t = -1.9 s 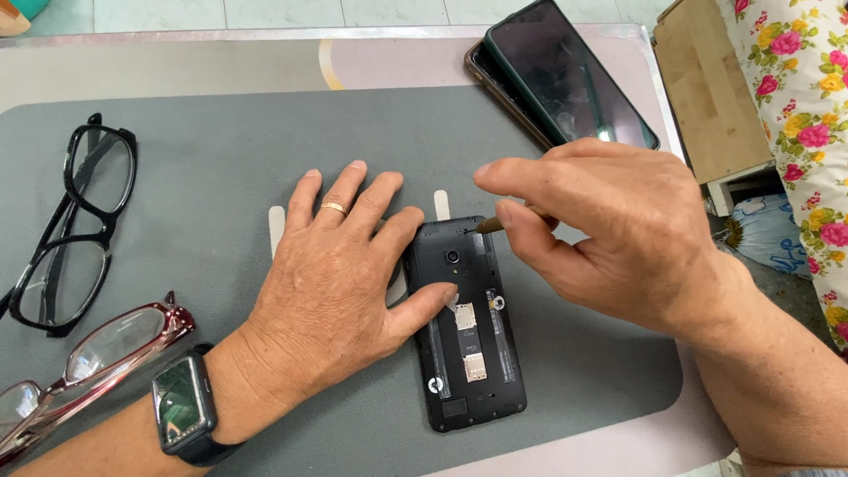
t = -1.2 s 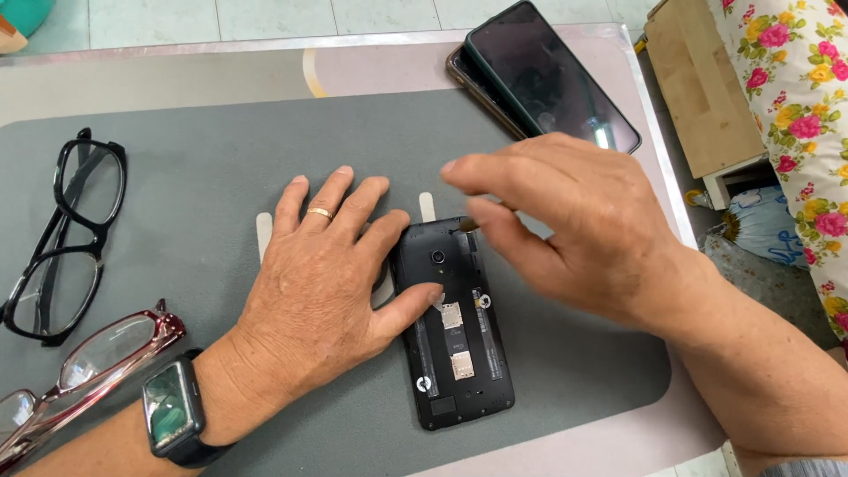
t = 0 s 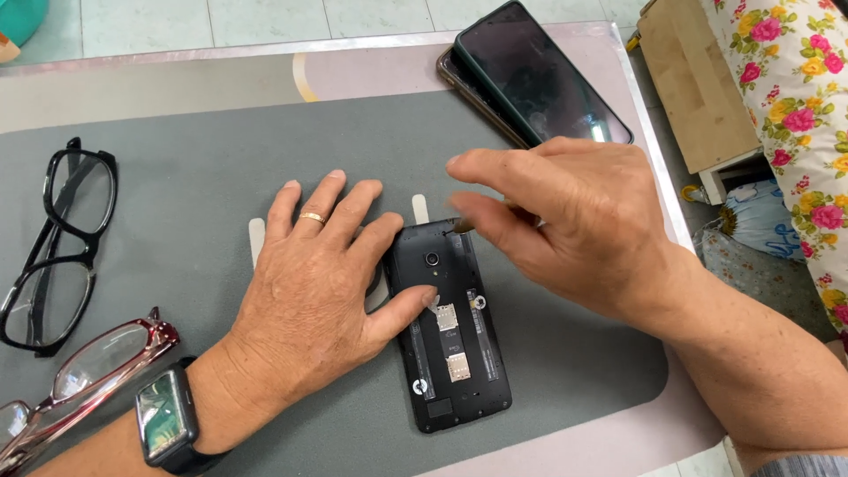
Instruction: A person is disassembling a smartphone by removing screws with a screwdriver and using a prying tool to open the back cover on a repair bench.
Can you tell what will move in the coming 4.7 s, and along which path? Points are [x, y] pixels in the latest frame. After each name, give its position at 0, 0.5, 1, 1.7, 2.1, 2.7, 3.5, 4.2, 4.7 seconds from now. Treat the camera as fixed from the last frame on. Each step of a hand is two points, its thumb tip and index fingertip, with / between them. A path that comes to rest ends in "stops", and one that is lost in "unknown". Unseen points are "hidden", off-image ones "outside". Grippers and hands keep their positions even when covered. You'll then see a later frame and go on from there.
brass-colored screwdriver: [501, 212] [484, 214] [461, 225] [473, 222] [491, 211] [474, 224] [470, 226] [484, 234] [460, 246]
black smartphone with back cover removed: [449, 325] [449, 325] [449, 325] [449, 325] [449, 325] [448, 325] [458, 336] [463, 341] [463, 343]
left hand: [428, 293]/[390, 229] [428, 293]/[393, 227] [431, 293]/[392, 229] [429, 296]/[391, 229] [431, 295]/[390, 230] [427, 290]/[361, 250] [432, 312]/[388, 255] [416, 336]/[402, 252] [415, 337]/[403, 253]
right hand: [456, 189]/[461, 168] [499, 207]/[434, 180] [476, 218]/[439, 198] [491, 213]/[432, 188] [456, 219]/[443, 169] [472, 226]/[427, 194] [471, 222]/[442, 191] [439, 236]/[432, 180] [478, 208]/[438, 201]

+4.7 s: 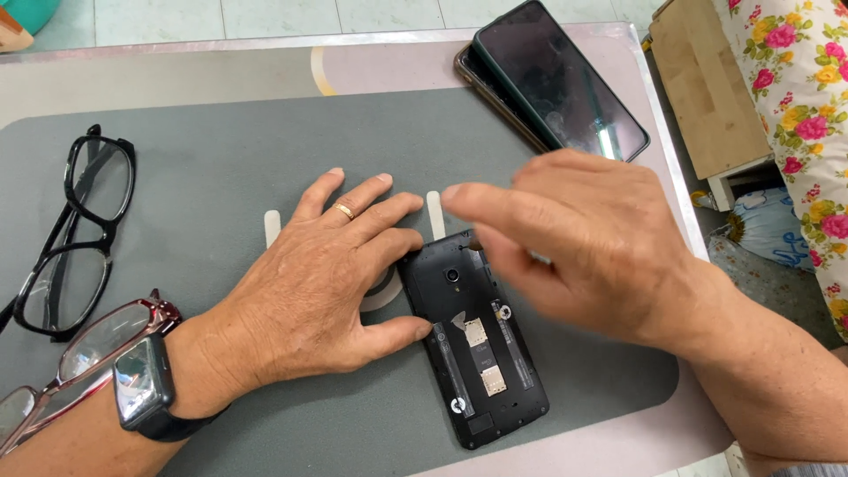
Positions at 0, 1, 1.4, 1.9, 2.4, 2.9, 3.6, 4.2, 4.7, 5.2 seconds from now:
brass-colored screwdriver: [477, 241] [505, 231] [507, 238] [511, 236] [515, 233] [475, 243] [480, 244] [500, 236] stops
left hand: [425, 332]/[416, 248] [425, 332]/[415, 249] [423, 334]/[417, 248] [423, 333]/[416, 251] [425, 332]/[418, 247] [424, 332]/[417, 249] [425, 332]/[415, 251] [430, 327]/[415, 247] [422, 325]/[419, 306] [411, 375]/[430, 324]
right hand: [496, 204]/[457, 195] [474, 232]/[455, 184] [457, 237]/[458, 197] [459, 225]/[467, 204] [460, 220]/[462, 179] [500, 209]/[446, 215] [501, 240]/[450, 216] [501, 232]/[450, 192] [478, 227]/[455, 204] [477, 212]/[467, 191]

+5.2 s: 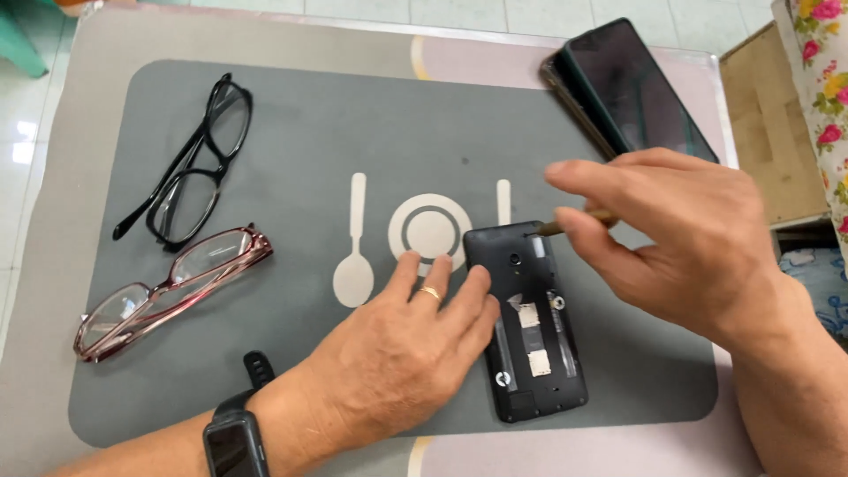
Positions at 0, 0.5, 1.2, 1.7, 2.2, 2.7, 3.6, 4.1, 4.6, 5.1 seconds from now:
brass-colored screwdriver: [583, 220] [542, 228] [542, 227] [510, 229] [473, 232] [514, 207] [509, 214] [501, 214] [484, 230] [479, 233]
left hand: [467, 337]/[491, 296] [469, 335]/[491, 294] [469, 332]/[490, 294] [460, 332]/[481, 297] [464, 338]/[486, 295] [464, 338]/[489, 296] [474, 353]/[497, 323] stops
right hand: [561, 198]/[557, 177] [526, 214]/[531, 184] [525, 213]/[521, 182] [473, 227]/[415, 192] [465, 199]/[443, 204] [480, 211]/[460, 178] [480, 211]/[464, 182] [472, 221]/[449, 177] [507, 217]/[441, 208] [490, 226]/[447, 214]

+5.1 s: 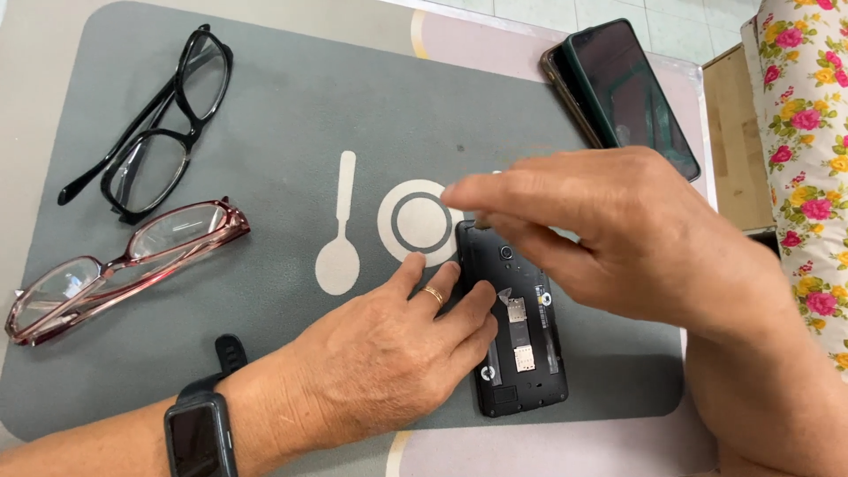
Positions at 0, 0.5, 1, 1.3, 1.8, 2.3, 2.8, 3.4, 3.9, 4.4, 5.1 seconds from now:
brass-colored screwdriver: [485, 220] [513, 200] [504, 207] [499, 211] [504, 209] [508, 207] [521, 200] hidden hidden [485, 223] [523, 216]
right hand: [496, 213]/[453, 198] [492, 216]/[472, 114] [509, 196]/[451, 161] [527, 203]/[454, 164] [485, 223]/[445, 217] [480, 197]/[461, 165] [512, 191]/[521, 174] [463, 185]/[480, 184] [510, 226]/[433, 221] [507, 207]/[452, 205] [516, 214]/[493, 148]

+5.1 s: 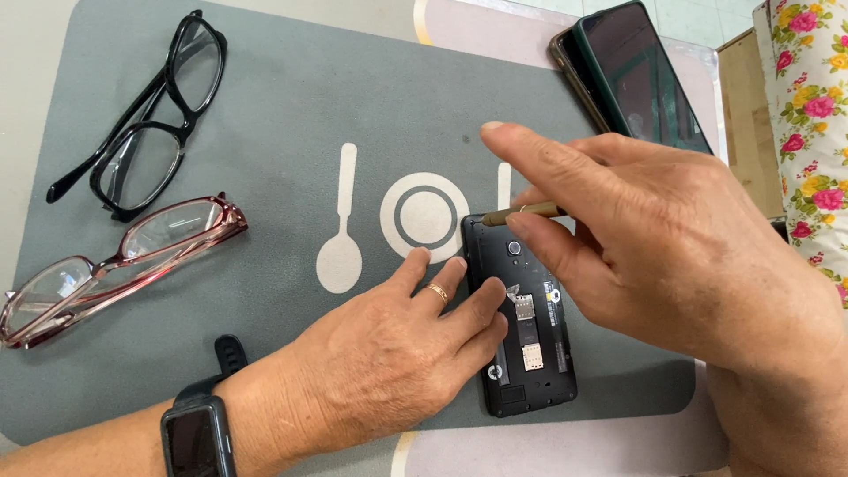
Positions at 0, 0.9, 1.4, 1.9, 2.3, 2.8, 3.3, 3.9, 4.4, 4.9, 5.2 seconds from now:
left hand: [473, 340]/[498, 315] [469, 341]/[498, 314] [468, 339]/[498, 315] [464, 342]/[496, 316] [467, 338]/[495, 315] [470, 341]/[496, 313] [466, 343]/[496, 316] [466, 333]/[492, 315] [469, 339]/[493, 314] [469, 336]/[493, 317] [480, 410]/[517, 361]
right hand: [525, 209]/[501, 140] [483, 193]/[479, 170] [462, 218]/[445, 190] [489, 206]/[460, 205] [498, 200]/[474, 184] [476, 190]/[474, 169] [474, 195]/[468, 174] [525, 223]/[442, 217] [525, 248]/[448, 237] [506, 210]/[469, 204] [501, 236]/[443, 200]

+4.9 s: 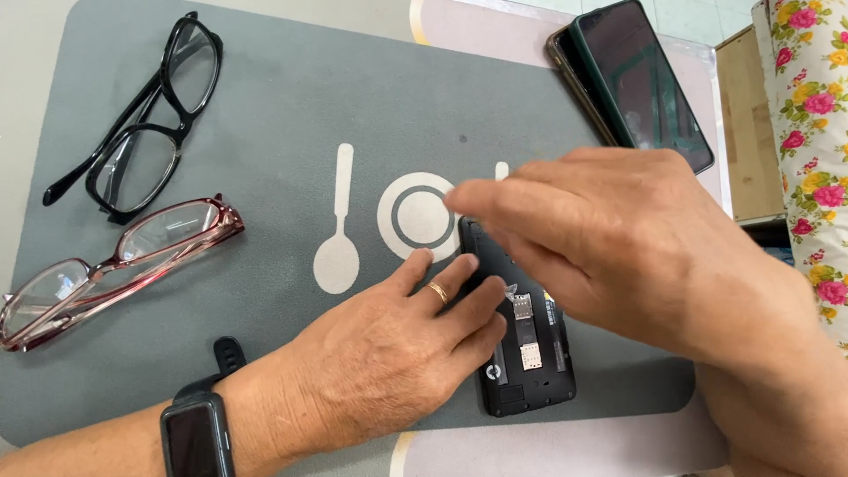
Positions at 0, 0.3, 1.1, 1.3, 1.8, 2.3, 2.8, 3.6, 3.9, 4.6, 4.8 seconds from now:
brass-colored screwdriver: hidden hidden hidden hidden [542, 196] [500, 220] [515, 199] [505, 217] [502, 224] [512, 202] [496, 219]
left hand: [468, 336]/[492, 316] [479, 410]/[516, 360] [476, 416]/[505, 344] stops
right hand: [503, 209]/[467, 204] [499, 235]/[440, 200] [512, 218]/[449, 199] [481, 188]/[476, 167] [502, 196]/[542, 182] [525, 182]/[479, 177] [533, 191]/[463, 153] [501, 172]/[480, 168] [534, 209]/[444, 184] [519, 191]/[456, 151] [514, 182]/[473, 152]

